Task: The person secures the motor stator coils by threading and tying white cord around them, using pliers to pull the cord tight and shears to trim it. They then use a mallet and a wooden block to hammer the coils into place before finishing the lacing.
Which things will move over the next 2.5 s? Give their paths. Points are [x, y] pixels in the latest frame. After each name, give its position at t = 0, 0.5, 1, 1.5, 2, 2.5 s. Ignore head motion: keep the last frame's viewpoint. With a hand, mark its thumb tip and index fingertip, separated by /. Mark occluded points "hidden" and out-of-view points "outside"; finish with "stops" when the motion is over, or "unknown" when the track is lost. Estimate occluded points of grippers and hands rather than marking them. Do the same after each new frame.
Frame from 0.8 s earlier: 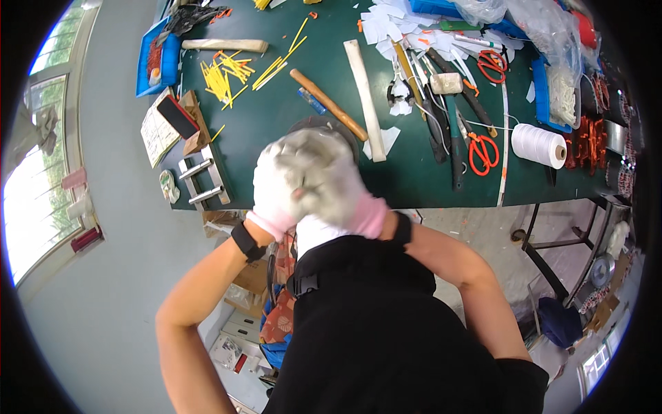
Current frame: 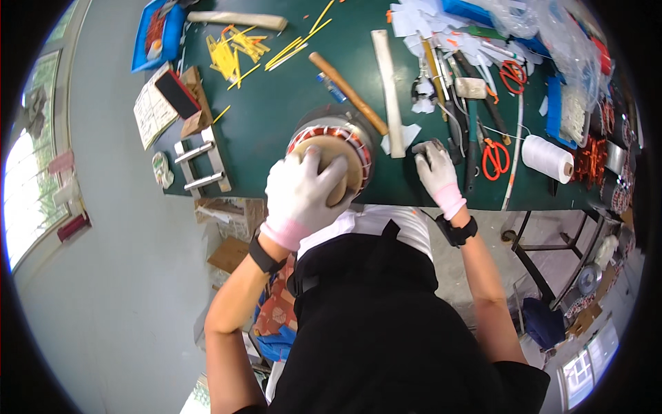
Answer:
motor stator with copper coils: [331, 153] [327, 162] [309, 161] [278, 121] [315, 154] [318, 163]
round wooden block: [327, 166] [246, 137] stops
left hand: [342, 193]/[337, 168] [255, 137]/[238, 122] [372, 197]/[364, 181] [326, 90]/[315, 88] [324, 171]/[331, 165] [337, 164]/[355, 150]
right hand: [420, 156]/[418, 153] [385, 172]/[384, 167] [384, 163]/[376, 159] [384, 122]/[361, 121] [319, 192]/[324, 181] [405, 183]/[402, 180]

